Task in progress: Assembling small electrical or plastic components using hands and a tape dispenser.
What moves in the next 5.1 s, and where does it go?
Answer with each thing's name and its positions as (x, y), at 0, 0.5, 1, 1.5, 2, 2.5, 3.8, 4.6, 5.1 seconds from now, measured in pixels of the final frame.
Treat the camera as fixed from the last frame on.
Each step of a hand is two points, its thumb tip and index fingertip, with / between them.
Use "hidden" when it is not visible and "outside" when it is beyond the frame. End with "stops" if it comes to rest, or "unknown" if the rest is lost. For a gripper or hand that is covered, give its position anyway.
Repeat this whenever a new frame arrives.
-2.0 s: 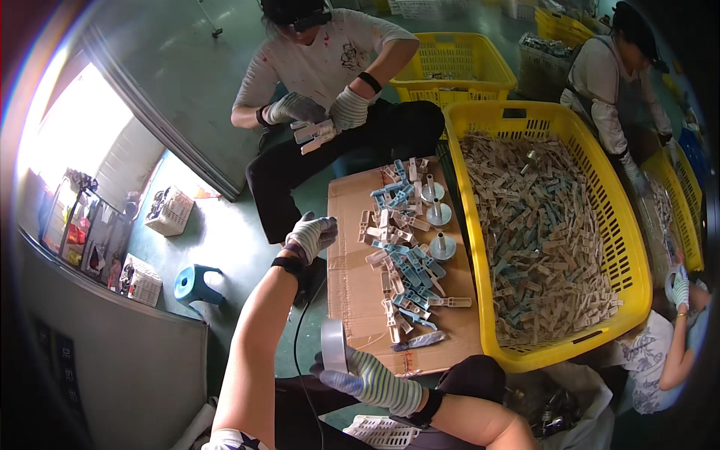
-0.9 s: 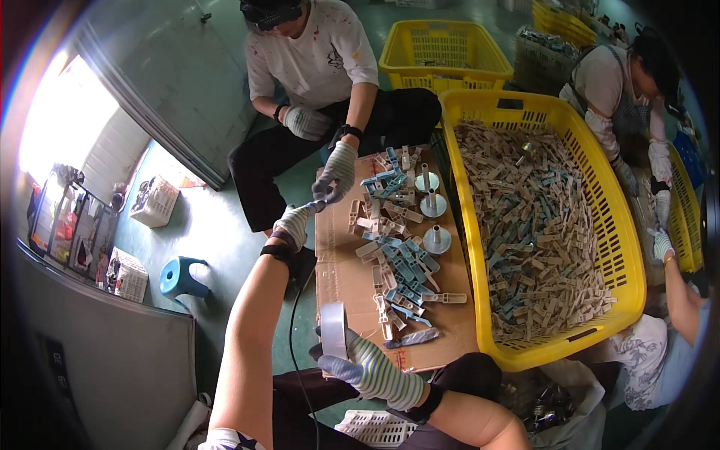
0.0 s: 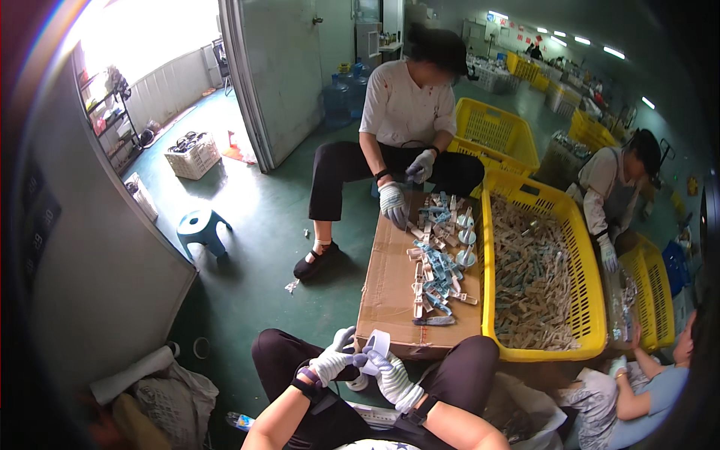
roll of tape: (375, 351) (368, 360) (359, 371) (357, 371) (356, 363) (349, 363) (343, 367) (356, 367) (362, 367)
round metal part with shaft: hidden hidden hidden hidden hidden hidden hidden (535, 346) (468, 256)
round metal part with shaft: hidden hidden hidden hidden hidden hidden hidden (521, 363) (469, 275)
left hand: (365, 357)/(356, 327) (362, 353)/(362, 328) (356, 354)/(370, 341) (368, 355)/(369, 352) (364, 347)/(367, 347) (359, 350)/(361, 346) (345, 347)/(350, 349) (365, 353)/(367, 351) (373, 354)/(372, 352)
right hand: (373, 356)/(365, 354) (366, 361)/(358, 359) (365, 360)/(358, 359) (360, 362)/(353, 361) (437, 389)/(431, 377) (504, 418)/(503, 415) (475, 419)/(478, 417) (549, 364)/(553, 360) (479, 266)/(481, 263)

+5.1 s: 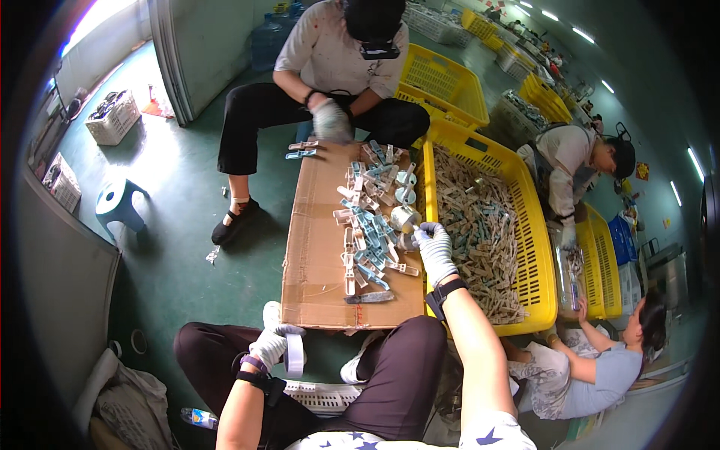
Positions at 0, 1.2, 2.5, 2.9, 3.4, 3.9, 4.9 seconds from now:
roll of tape: (294, 353) (293, 355) (273, 355) (269, 356) (275, 357) (281, 354) (298, 349)
round metal part with shaft: hidden hidden hidden hidden hidden (454, 366) (390, 265)
round metal part with shaft: hidden hidden hidden hidden hidden (442, 376) (394, 270)
left hand: (303, 338)/(302, 335) (300, 335)/(299, 331) (271, 331)/(279, 333) (266, 332)/(274, 335) (271, 333)/(279, 335) (286, 333)/(288, 334) (305, 330)/(291, 320)
right hand: (418, 230)/(420, 226) (412, 232)/(412, 232) (402, 361)/(393, 363) (391, 381)/(401, 386) (417, 359)/(418, 358) (451, 379)/(451, 376) (421, 266)/(424, 259)

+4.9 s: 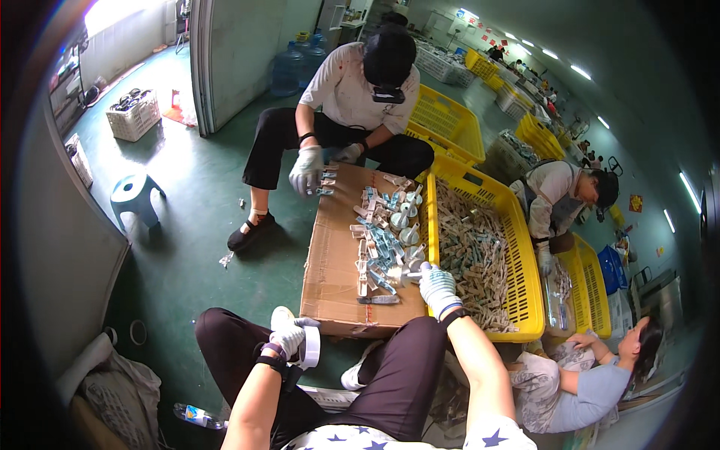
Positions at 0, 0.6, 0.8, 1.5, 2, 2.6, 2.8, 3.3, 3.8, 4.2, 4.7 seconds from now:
round metal part with shaft: (397, 274) (387, 270) (400, 266) (416, 270) stops
left hand: (318, 327)/(306, 318) (318, 330)/(305, 320) (317, 326)/(305, 316) (314, 326)/(304, 317) (307, 324)/(308, 328) stops
right hand: (425, 276)/(427, 271) (414, 280)/(416, 276) (425, 265)/(425, 268) (420, 285)/(420, 282) (411, 282)/(421, 262) (295, 382)/(298, 374) (283, 377)/(285, 374) (295, 367)/(297, 371) (302, 369)/(304, 377) (305, 375)/(307, 383) (308, 374)/(306, 379)

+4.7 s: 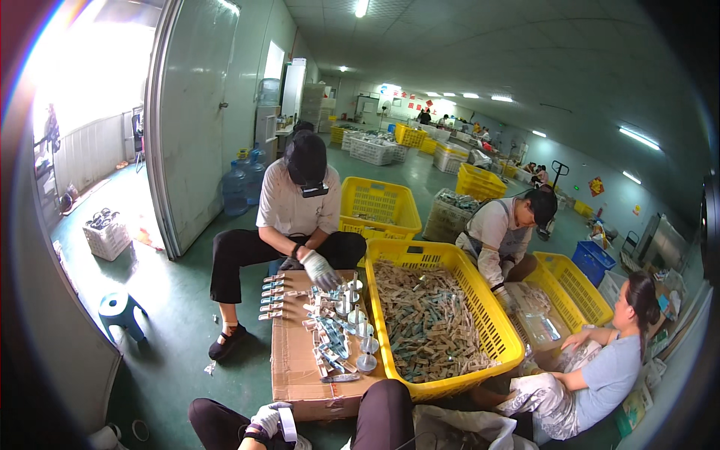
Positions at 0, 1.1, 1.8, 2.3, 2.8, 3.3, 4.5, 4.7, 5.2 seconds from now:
grey utility knife: (342, 377) (342, 377) (342, 377) (335, 378) (336, 373) (321, 375) (316, 382) stops
right hand: outside outside outside/(290, 448) (336, 395)/(339, 391) (340, 382)/(342, 380) (326, 381)/(326, 380) (315, 387)/(318, 384) stops

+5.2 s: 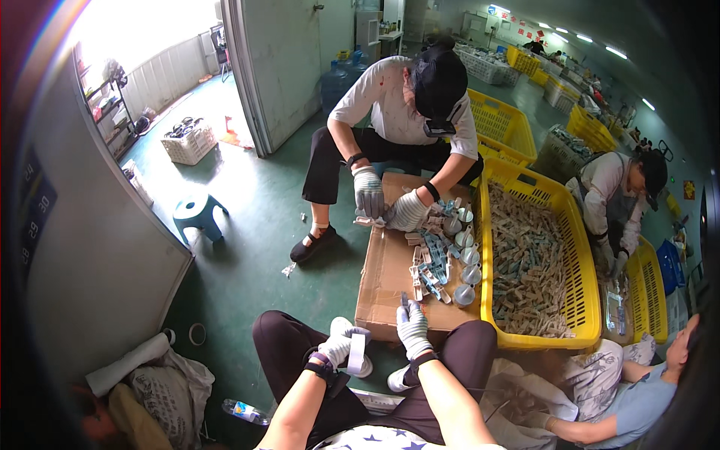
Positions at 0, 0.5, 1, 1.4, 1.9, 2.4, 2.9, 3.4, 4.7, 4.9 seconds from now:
grey utility knife: (405, 303) (405, 302) (405, 301) (404, 301) (406, 308) (406, 307) (387, 315) (371, 326) (438, 305) (438, 305)

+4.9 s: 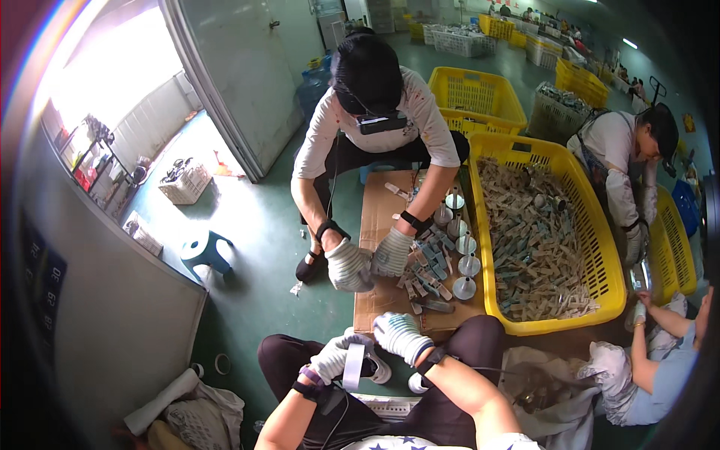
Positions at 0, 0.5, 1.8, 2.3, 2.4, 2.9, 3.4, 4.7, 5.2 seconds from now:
roll of tape: (353, 367) (345, 325) (382, 307) (385, 303) (385, 302) (388, 301) (387, 301) (366, 356) (365, 359)
left hand: (367, 352)/(370, 347) (351, 319)/(352, 297) (374, 197)/(348, 195) (368, 209)/(349, 199) (362, 213)/(349, 198) (367, 205)/(359, 197) (366, 201)/(350, 196) (356, 345)/(365, 323) (354, 344)/(371, 331)
right hand: (377, 332)/(381, 327) (362, 320)/(354, 323) (370, 342)/(368, 317) (379, 337)/(379, 309) (376, 340)/(376, 310) (379, 334)/(375, 309) (379, 332)/(375, 307) (364, 352)/(359, 351) (361, 351)/(355, 352)

